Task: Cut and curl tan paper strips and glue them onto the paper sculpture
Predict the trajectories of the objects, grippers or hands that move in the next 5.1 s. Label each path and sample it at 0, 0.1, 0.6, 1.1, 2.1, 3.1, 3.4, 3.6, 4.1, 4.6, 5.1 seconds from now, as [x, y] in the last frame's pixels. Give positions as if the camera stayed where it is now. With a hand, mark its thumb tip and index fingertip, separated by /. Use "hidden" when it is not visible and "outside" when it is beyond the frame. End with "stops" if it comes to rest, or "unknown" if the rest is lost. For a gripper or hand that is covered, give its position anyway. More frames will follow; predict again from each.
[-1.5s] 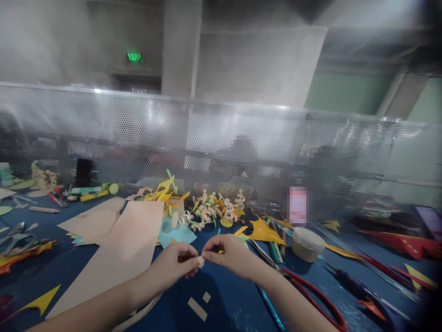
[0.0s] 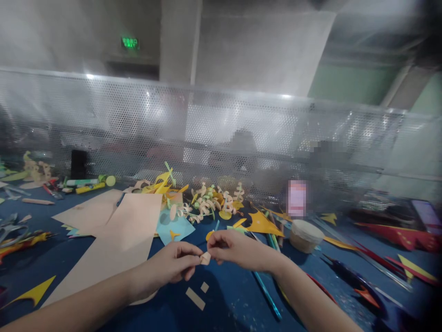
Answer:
long tan paper strip: [205, 259] [202, 262] [203, 261] [198, 256] [198, 256] [199, 254] [196, 257] [199, 259] [199, 260] [201, 254] [200, 263]
left hand: [205, 256]/[207, 267] [205, 247]/[202, 267] [207, 254]/[206, 272] [205, 250]/[197, 262] [206, 255]/[198, 262] [202, 250]/[199, 260] [201, 245]/[197, 261] [203, 251]/[197, 265] [204, 257]/[201, 268] [203, 255]/[204, 258] [205, 260]/[202, 266]
right hand: [209, 254]/[211, 257] [209, 256]/[209, 259] [207, 255]/[207, 257] [200, 253]/[200, 256] [201, 252]/[201, 254] [204, 247]/[205, 254] [203, 248]/[205, 256] [201, 251]/[203, 259] [200, 253]/[203, 258] [203, 245]/[205, 253] [199, 252]/[202, 259]

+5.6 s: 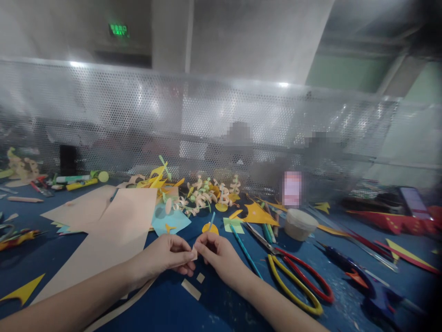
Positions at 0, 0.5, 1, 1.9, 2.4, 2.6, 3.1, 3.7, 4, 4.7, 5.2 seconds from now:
long tan paper strip: [194, 254] [193, 248] [191, 251] [179, 260] [174, 266] [174, 268] [173, 263] [173, 265] [172, 265] [171, 266] [174, 269]
left hand: [200, 255]/[196, 261] [199, 251]/[196, 256] [199, 257]/[196, 259] [197, 246]/[196, 257] [197, 246]/[197, 259] [195, 246]/[197, 260] [194, 247]/[196, 258] [194, 245]/[195, 257] [194, 246]/[195, 259] [193, 245]/[194, 257] [196, 247]/[197, 260]

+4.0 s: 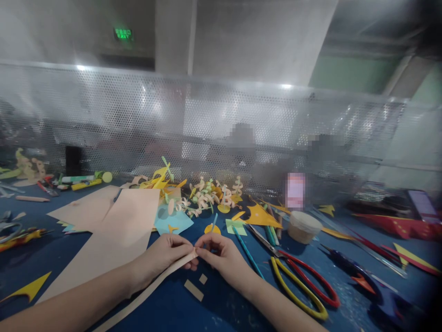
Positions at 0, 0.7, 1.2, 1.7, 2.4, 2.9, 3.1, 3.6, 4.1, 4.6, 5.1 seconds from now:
long tan paper strip: [175, 266] [174, 266] [177, 270] [180, 274] [186, 276] [185, 276] [186, 279] [187, 275] [181, 273] [206, 270] [208, 270]
left hand: [197, 247]/[198, 259] [196, 245]/[197, 258] [199, 248]/[200, 261] [199, 248]/[198, 255] [200, 246]/[198, 254] [199, 249]/[197, 256] [199, 251]/[199, 258] [198, 244]/[195, 251] [199, 245]/[197, 252] [200, 248]/[199, 256] [201, 254]/[199, 257]
right hand: [196, 249]/[196, 250] [196, 250]/[195, 251] [196, 247]/[199, 252] [200, 239]/[200, 243] [196, 247]/[199, 260] [195, 245]/[198, 259] [196, 245]/[200, 258] [198, 245]/[198, 243] [195, 247]/[199, 245] [195, 247]/[199, 251] [195, 247]/[199, 251]

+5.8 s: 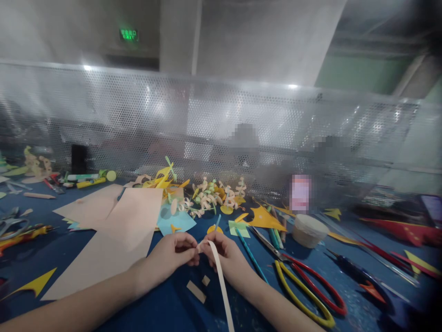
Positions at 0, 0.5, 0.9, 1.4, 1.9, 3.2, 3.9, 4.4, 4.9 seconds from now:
long tan paper strip: [220, 271] [222, 272] [201, 273] [209, 270] [215, 271] [198, 248] [196, 253] stops

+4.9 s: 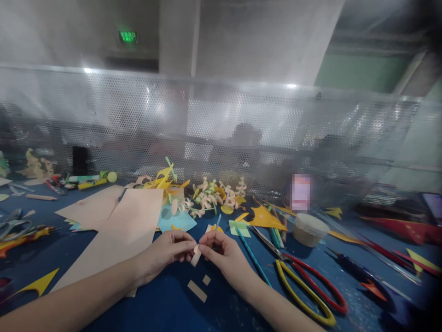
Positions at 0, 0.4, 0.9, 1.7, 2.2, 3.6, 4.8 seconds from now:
long tan paper strip: [196, 255] [195, 256] [195, 253] [196, 255] [196, 253] [209, 256] [208, 225]
left hand: [198, 244]/[198, 252] [199, 246]/[197, 249] [200, 246]/[198, 254] [200, 243]/[197, 252] [199, 245]/[198, 250] [202, 257]/[202, 256] [204, 249]/[205, 251]
right hand: [199, 246]/[201, 245] [198, 246]/[202, 244] [204, 237]/[202, 241] [200, 243]/[200, 252] [203, 255]/[197, 246] [199, 245]/[204, 247] [212, 220]/[209, 238]

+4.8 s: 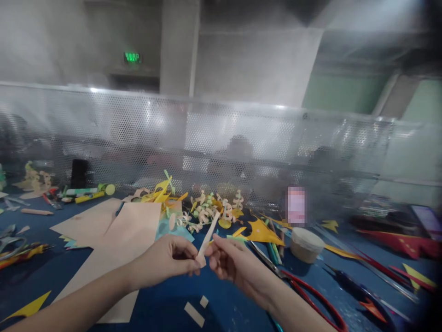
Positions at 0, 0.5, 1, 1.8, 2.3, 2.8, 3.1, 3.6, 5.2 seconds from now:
long tan paper strip: [206, 243] [221, 219] [214, 206] [207, 218] [184, 214] [180, 204] [179, 199] [208, 174] [214, 176]
left hand: [202, 268]/[203, 271] [223, 228]/[229, 232] [215, 213]/[216, 214] [217, 194]/[213, 197] [214, 185]/[210, 192] [212, 182]/[206, 187] [214, 185]/[207, 188] [213, 184]/[213, 186] [212, 187]/[209, 192]
right hand: [210, 238]/[207, 257] [226, 222]/[220, 222] [217, 208]/[214, 215] [220, 196]/[217, 193] [217, 193]/[214, 196] [218, 191]/[215, 196] [217, 189]/[217, 187] [218, 184]/[217, 179] [214, 189]/[215, 190]

